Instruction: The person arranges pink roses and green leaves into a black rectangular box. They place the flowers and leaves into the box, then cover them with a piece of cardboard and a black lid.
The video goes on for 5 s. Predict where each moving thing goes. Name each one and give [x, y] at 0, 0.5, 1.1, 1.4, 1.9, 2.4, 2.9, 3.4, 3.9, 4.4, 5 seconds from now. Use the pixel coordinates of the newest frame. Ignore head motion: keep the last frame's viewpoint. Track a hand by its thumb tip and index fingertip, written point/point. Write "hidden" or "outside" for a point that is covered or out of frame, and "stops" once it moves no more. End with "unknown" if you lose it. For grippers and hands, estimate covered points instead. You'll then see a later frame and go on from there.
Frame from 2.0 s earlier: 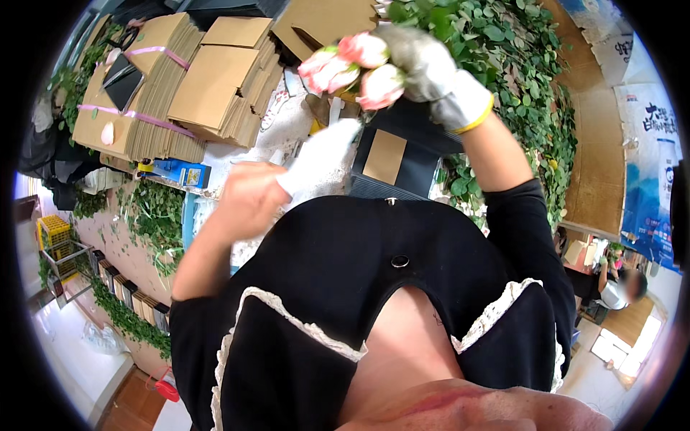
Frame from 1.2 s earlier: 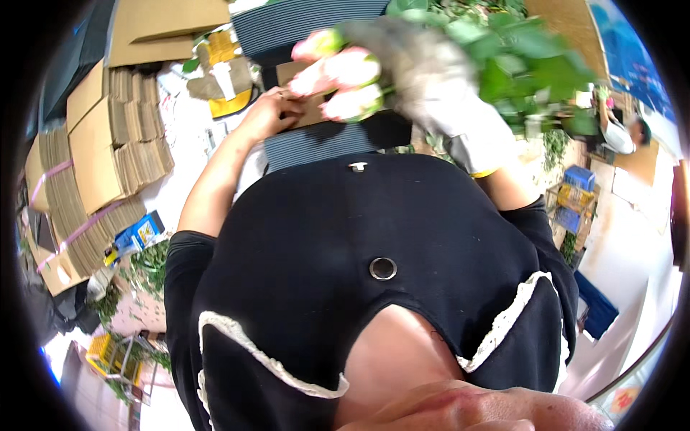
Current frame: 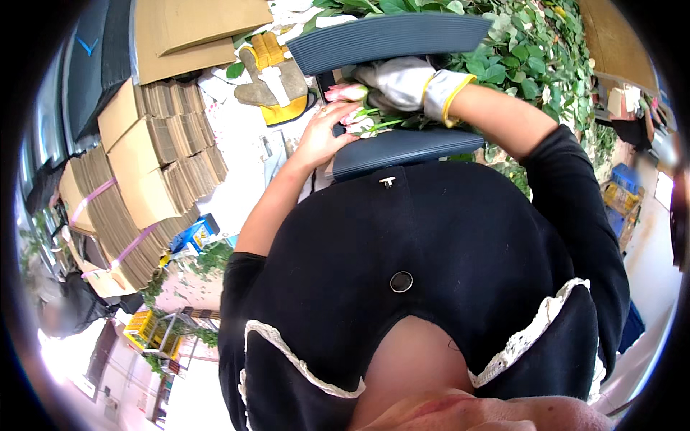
bunch of pink roses: [372, 113] [382, 113] [382, 110] [394, 98] [404, 97] [408, 100] [415, 106] [415, 109] [405, 114] [410, 103] [398, 114]
long-stemmed pink rose: hidden hidden hidden hidden hidden hidden hidden hidden outside outside [436, 94]
left hand: [358, 139]/[362, 111] [360, 127]/[359, 110] [346, 108]/[348, 95] [344, 107]/[347, 96] [350, 108]/[354, 98] [349, 108]/[353, 100] [355, 118]/[358, 106] [349, 123]/[353, 110] [353, 124]/[353, 115] [348, 115]/[350, 104] [352, 103]/[350, 77]
right hand: [375, 88]/[370, 78] [382, 85]/[387, 78] [411, 80]/[408, 71] [444, 94]/[452, 92] [430, 25]/[431, 29] [467, 55]/[456, 43] outside outside unknown

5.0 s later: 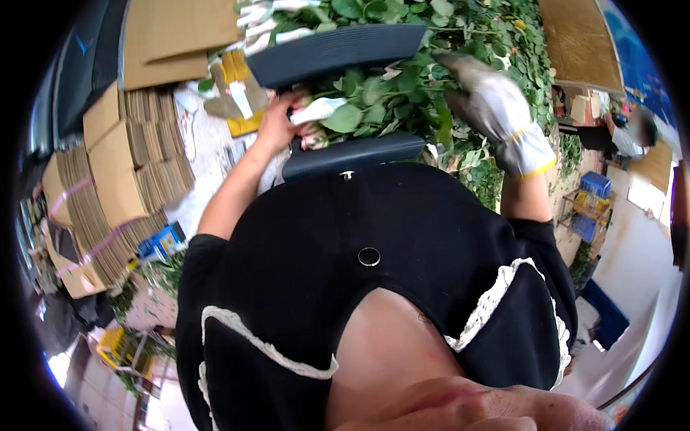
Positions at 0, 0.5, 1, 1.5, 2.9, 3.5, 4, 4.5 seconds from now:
bunch of pink roses: [350, 127] [333, 132] [343, 130] [337, 124] [320, 118] [322, 116] [347, 113] [344, 110]
long-stemmed pink rose: [377, 102] [329, 107] [360, 96] [326, 97] hidden hidden hidden hidden
black corrugated sheet: [86, 54] [86, 54] [86, 54] [86, 54] [86, 54] [86, 54] [86, 54] [94, 40]
left hand: [307, 118]/[306, 94] [303, 123]/[299, 105] [308, 110]/[309, 98] [306, 116]/[309, 102] [313, 135]/[309, 110] [313, 137]/[306, 112] [320, 126]/[314, 104] [333, 136]/[328, 96]
right hand: [455, 84]/[445, 62] [322, 102]/[316, 92] [364, 102]/[353, 86] [334, 92]/[317, 87] [323, 138]/[321, 131] [330, 137]/[331, 135] [308, 75]/[288, 52] [88, 87]/[79, 79]

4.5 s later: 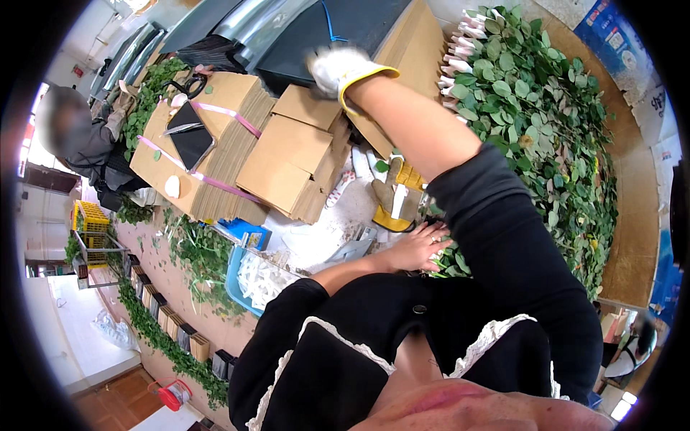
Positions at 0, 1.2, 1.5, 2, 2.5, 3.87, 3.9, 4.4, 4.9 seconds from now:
black corrugated sheet: [329, 38] [465, 227] [479, 190] [470, 217] [466, 215] [468, 209] stops
small brown cardboard piece: [307, 108] [307, 108] [307, 108] [519, 283] [444, 253] [444, 253] [443, 253] [451, 247] [451, 251]
leafy rose with white bud sleeve: hidden hidden hidden hidden hidden [507, 82] [501, 82] [496, 160] [496, 160]
left hand: [433, 272]/[449, 242] [431, 272]/[450, 235] [430, 273]/[447, 227] [427, 269]/[444, 236] [416, 260]/[428, 236] [415, 276]/[421, 275] [414, 276]/[421, 275] [419, 266]/[424, 263] [413, 270]/[417, 269]
right hand: [322, 77]/[318, 60] [472, 238]/[463, 223] [312, 151]/[291, 142] [537, 271]/[531, 252] [446, 249]/[454, 259] [523, 106]/[523, 97] [519, 108]/[518, 102] [551, 130]/[549, 124] [526, 120]/[525, 121]

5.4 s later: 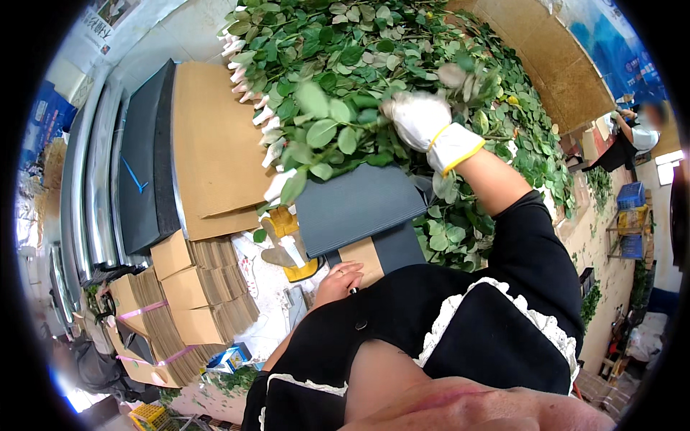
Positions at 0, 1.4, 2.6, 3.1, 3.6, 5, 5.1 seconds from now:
leafy rose with white bud sleeve: [334, 135] [421, 154] [392, 268] [388, 268] [381, 270] [386, 264] [388, 263]
leafy rose with white bud sleeve: hidden hidden [371, 118] [394, 94] [389, 163] [396, 159] [383, 163]
left hand: [360, 279]/[361, 274] [347, 268]/[352, 261] [359, 291]/[365, 274] [354, 285]/[359, 271] [350, 282]/[354, 270] [356, 284]/[360, 270] [358, 284]/[363, 271]
right hand: [399, 115]/[396, 112] [520, 183]/[514, 169] [432, 105]/[422, 98] [488, 103]/[489, 83] [466, 230]/[462, 221] [456, 168]/[454, 160] [446, 170]/[440, 166]

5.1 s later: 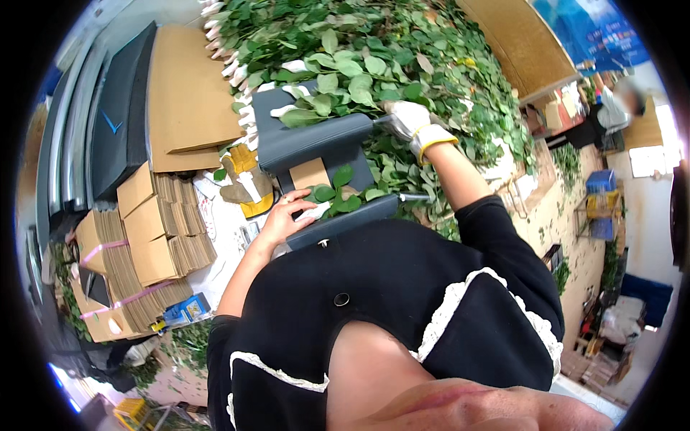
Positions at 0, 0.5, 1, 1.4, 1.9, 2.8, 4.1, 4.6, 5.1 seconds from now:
leafy rose with white bud sleeve: [341, 199] [343, 202] [336, 204] [342, 204] [339, 202] [338, 207] [327, 215] [339, 209] hidden
leafy rose with white bud sleeve: [334, 106] [336, 91] hidden hidden hidden hidden hidden hidden hidden
leafy rose with white bud sleeve: hidden hidden [312, 56] [370, 39] [408, 106] hidden hidden hidden hidden
leafy rose with white bud sleeve: hidden hidden hidden hidden hidden hidden [253, 29] [343, 189] [337, 193]
right hand: [394, 109]/[389, 108] [387, 110]/[382, 98] [364, 39]/[362, 25] [404, 24]/[398, 15] [418, 125]/[424, 115] [368, 75]/[362, 69] [296, 18]/[292, 19] [390, 176]/[392, 178] [319, 51]/[314, 41]

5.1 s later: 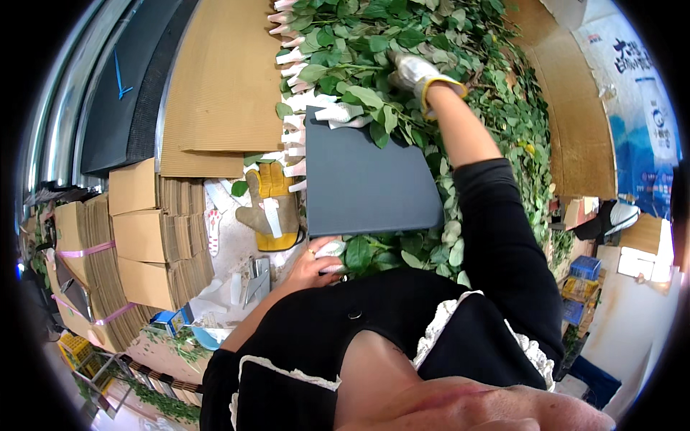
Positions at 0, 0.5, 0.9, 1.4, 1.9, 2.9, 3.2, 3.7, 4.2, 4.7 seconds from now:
leafy rose with white bud sleeve: [367, 251] [368, 250] [364, 254] [361, 268] [360, 257] [374, 243] [369, 246] hidden hidden hidden
leafy rose with white bud sleeve: [350, 56] [470, 5] [361, 29] hidden hidden hidden hidden hidden hidden hidden
leafy rose with white bud sleeve: hidden hidden hidden [304, 38] [344, 15] [606, 201] [547, 165] [438, 285] [358, 223] [355, 244]
left hand: [337, 277]/[340, 263] [338, 276]/[340, 259] [333, 278]/[339, 262] [327, 290]/[334, 272] [333, 276]/[331, 259] [336, 259]/[333, 228] [333, 260]/[330, 231] [332, 258]/[336, 228] [340, 261]/[341, 232] [336, 246]/[336, 233]
right hand: [396, 77]/[393, 62] [508, 1]/outside [390, 27]/[389, 22] [306, 35]/[300, 34] outside unknown

